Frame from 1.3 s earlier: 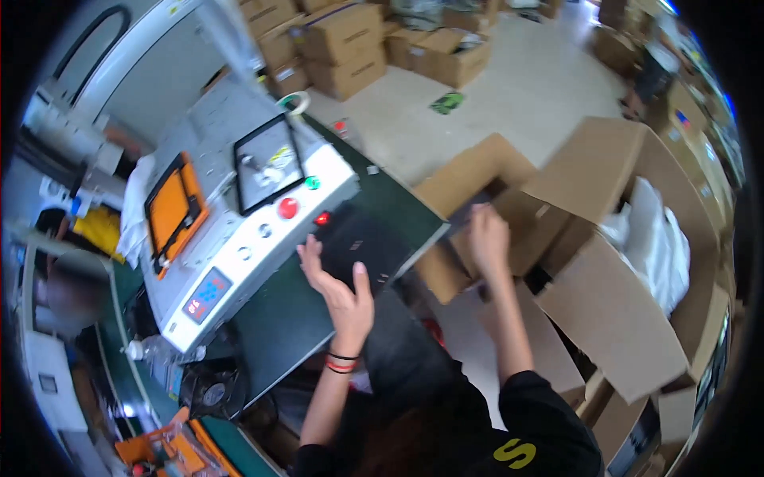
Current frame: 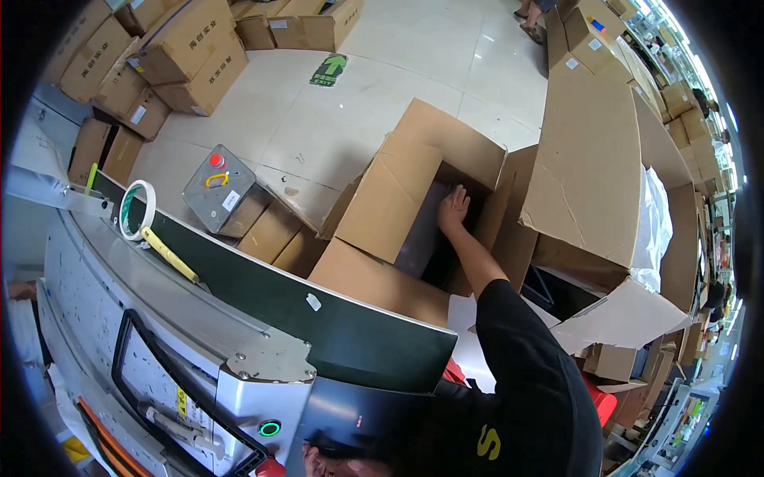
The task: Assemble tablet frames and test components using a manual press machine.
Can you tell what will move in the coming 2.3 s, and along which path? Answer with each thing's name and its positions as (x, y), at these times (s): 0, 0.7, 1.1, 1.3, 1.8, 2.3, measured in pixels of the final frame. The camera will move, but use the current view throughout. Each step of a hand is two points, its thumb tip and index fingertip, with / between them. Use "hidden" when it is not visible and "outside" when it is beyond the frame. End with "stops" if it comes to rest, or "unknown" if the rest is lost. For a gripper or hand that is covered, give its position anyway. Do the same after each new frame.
stack of black tablet back covers: hidden (447, 222) (443, 194) (450, 192) (532, 355) outside
left hand: (346, 435)/(303, 425) (356, 460)/(328, 459) (341, 461)/(312, 459) (338, 459)/(309, 456) (473, 475)/(376, 470) outside/(474, 448)
right hand: (447, 203)/(455, 191) (443, 202)/(453, 191) (452, 195)/(461, 182) (454, 190)/(459, 175) (527, 377)/(553, 342) outside/(465, 463)

